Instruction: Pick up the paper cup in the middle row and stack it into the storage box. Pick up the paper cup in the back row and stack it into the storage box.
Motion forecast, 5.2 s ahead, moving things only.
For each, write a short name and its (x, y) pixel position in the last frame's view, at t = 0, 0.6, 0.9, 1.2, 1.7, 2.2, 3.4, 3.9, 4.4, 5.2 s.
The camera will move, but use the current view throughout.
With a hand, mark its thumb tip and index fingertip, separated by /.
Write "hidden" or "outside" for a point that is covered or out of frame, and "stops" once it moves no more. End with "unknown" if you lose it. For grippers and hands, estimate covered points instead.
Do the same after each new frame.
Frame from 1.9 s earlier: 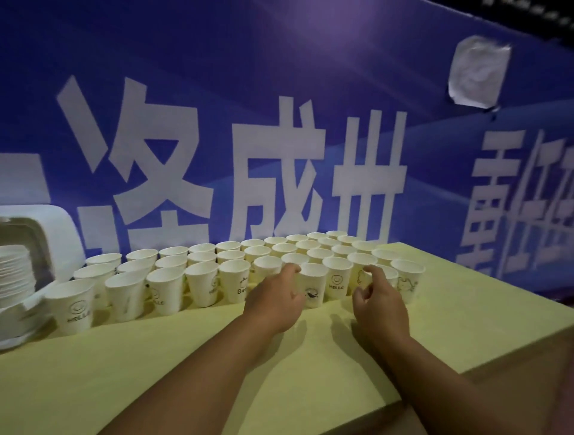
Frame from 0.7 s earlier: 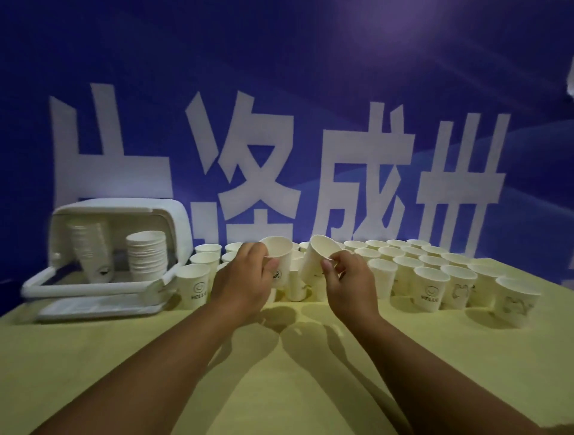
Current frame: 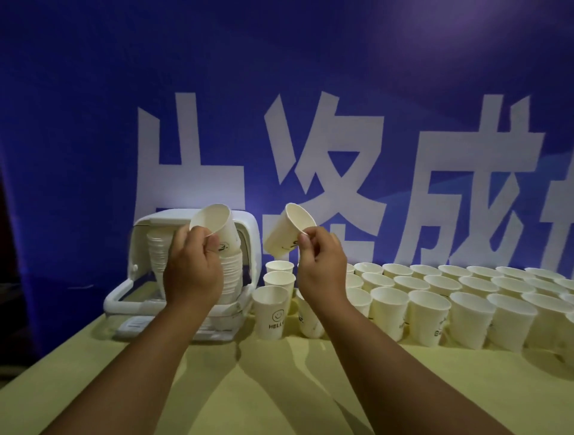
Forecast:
white paper cup with whale print: (218, 231) (223, 260) hidden hidden hidden hidden hidden hidden hidden hidden
white printed paper cup: (287, 230) (234, 222) (220, 246) (216, 252) hidden hidden hidden hidden hidden hidden
stack of paper cups: (230, 280) (230, 280) (222, 273) (218, 274) (211, 264) (194, 257) stops
left hand: (209, 233)/(210, 246) (236, 267)/(214, 248) (241, 270)/(193, 227) (229, 270)/(200, 236) (214, 277)/(200, 251) (188, 279)/(188, 246) (218, 280)/(220, 291) (382, 319)/(386, 331) outside outside/(570, 357)
right hand: (304, 234)/(301, 233) (251, 224)/(249, 224) (233, 242)/(235, 244) (228, 255)/(226, 239) (206, 268)/(217, 238) (191, 258)/(207, 238) (254, 264)/(249, 267) (450, 325)/(441, 321) outside outside

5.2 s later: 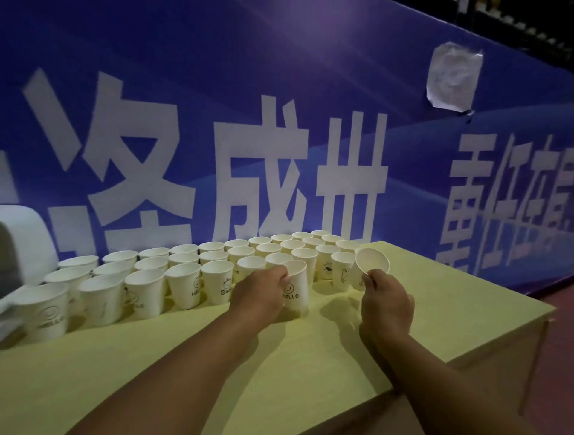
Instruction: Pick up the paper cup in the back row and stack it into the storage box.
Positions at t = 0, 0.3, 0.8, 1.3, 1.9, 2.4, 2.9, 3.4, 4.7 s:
HELLO smiley paper cup: (293, 285) (227, 274) (65, 268) outside outside stops
white paper cup with line drawing: (370, 267) (284, 259) (138, 252) (4, 227) outside outside outside stops
left hand: (286, 272)/(283, 285) (217, 263)/(216, 277) (38, 262)/(34, 280) outside outside outside outside (81, 290)/(75, 306) (339, 262)/(334, 273)
right hand: (369, 277)/(365, 280) (285, 261)/(280, 269) (145, 256)/(140, 264) (27, 236)/(22, 237) outside outside outside (131, 276)/(130, 282) (376, 262)/(375, 266)

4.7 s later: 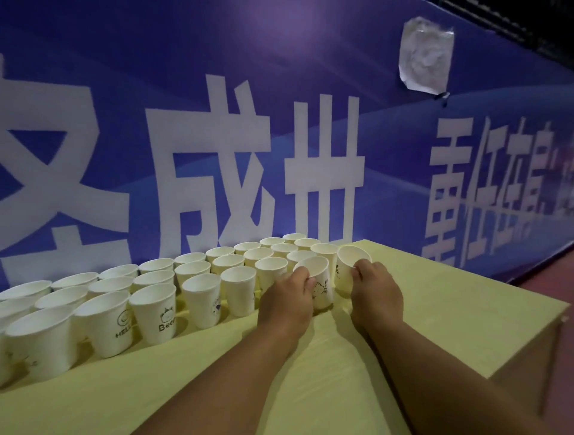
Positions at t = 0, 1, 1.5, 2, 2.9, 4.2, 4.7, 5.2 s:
white paper cup with cartoon print: (315, 282) outside outside outside hidden hidden hidden hidden
paper cup with percent sign: (350, 269) outside outside outside outside hidden hidden hidden
left hand: (311, 273)/(307, 287) outside outside outside outside outside outside outside
right hand: (358, 268)/(357, 272) (75, 279)/(72, 285) outside outside outside outside outside outside

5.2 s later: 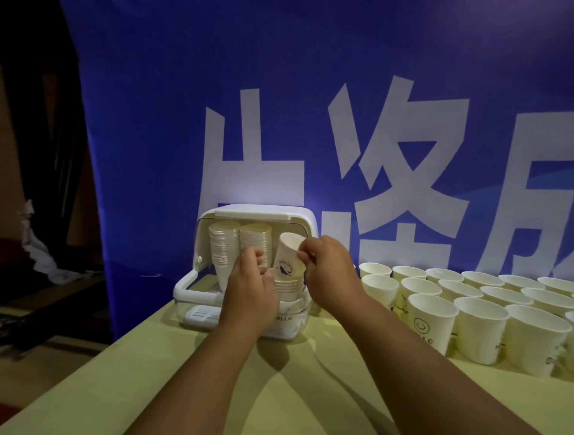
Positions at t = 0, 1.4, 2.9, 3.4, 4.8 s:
white paper cup with whale print: (290, 257) (289, 280) hidden hidden hidden
HELLO smiley paper cup: (431, 323) (431, 323) (282, 247) (288, 270) hidden
HELLO smiley paper cup: (479, 330) hidden (343, 248) (320, 218) (290, 270)
left hand: (267, 268)/(263, 250) (393, 308)/(397, 311) (268, 244)/(270, 251) (272, 271)/(275, 273) (278, 261)/(273, 266)
right hand: (300, 250)/(298, 251) (435, 300)/(433, 299) (357, 247)/(355, 246) (340, 221)/(338, 217) (309, 260)/(309, 263)

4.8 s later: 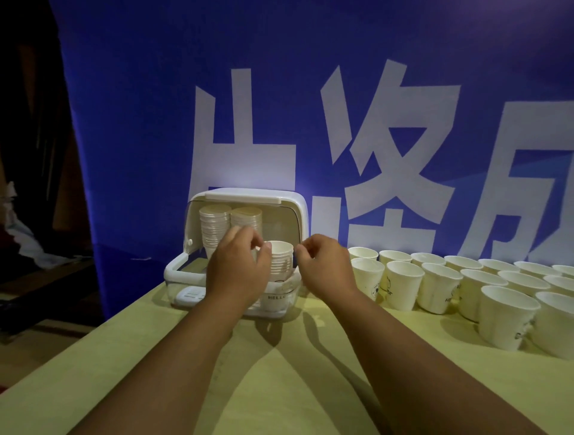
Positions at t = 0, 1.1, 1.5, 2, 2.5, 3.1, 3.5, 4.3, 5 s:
paper cup with bear print: (507, 317) (507, 317) (492, 309) (370, 266) (273, 225) (272, 255) hidden hidden hidden
white paper cup with whale print: (557, 324) (557, 324) (535, 295) (424, 266) (334, 207) (284, 224) (274, 240) (278, 249) (278, 249)
left hand: (268, 242)/(262, 248) (506, 335)/(513, 290) (494, 294)/(484, 310) (365, 254)/(357, 269) (260, 227)/(261, 233) (290, 259)/(258, 222) (272, 244)/(258, 216) (272, 244)/(265, 254) (464, 293)/(457, 314)
right hand: (298, 242)/(298, 245) (556, 325)/(554, 306) (535, 295)/(533, 296) (440, 260)/(434, 264) (351, 204)/(348, 210) (300, 217)/(299, 220) (289, 237)/(291, 227) (302, 251)/(300, 252) (526, 295)/(521, 298)

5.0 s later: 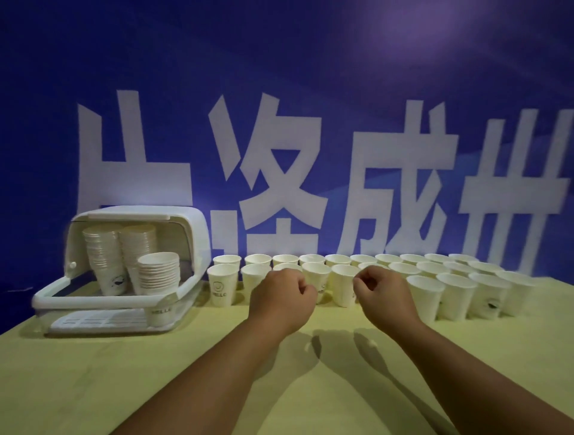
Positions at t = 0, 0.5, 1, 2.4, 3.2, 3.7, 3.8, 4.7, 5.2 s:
white paper cup: (424, 298) (424, 298) (405, 297) (154, 238) (162, 267) hidden hidden hidden hidden
paper cup with bear print: (456, 296) (456, 296) (442, 287) (191, 216) (156, 239) (155, 255) (155, 256) (158, 257) hidden
left hand: (308, 283)/(301, 300) (413, 316)/(417, 269) (401, 285)/(395, 297) (130, 238)/(133, 244) (162, 261)/(135, 228) (143, 251)/(146, 248) (144, 253)/(146, 248) (290, 275)/(284, 291) (453, 312)/(453, 317)
right hand: (354, 279)/(351, 282) (448, 302)/(455, 269) (445, 290)/(444, 288) (213, 213)/(211, 216) (171, 239)/(172, 237) (167, 253)/(177, 239) (167, 254)/(177, 240) (326, 270)/(323, 274) (491, 289)/(490, 290)

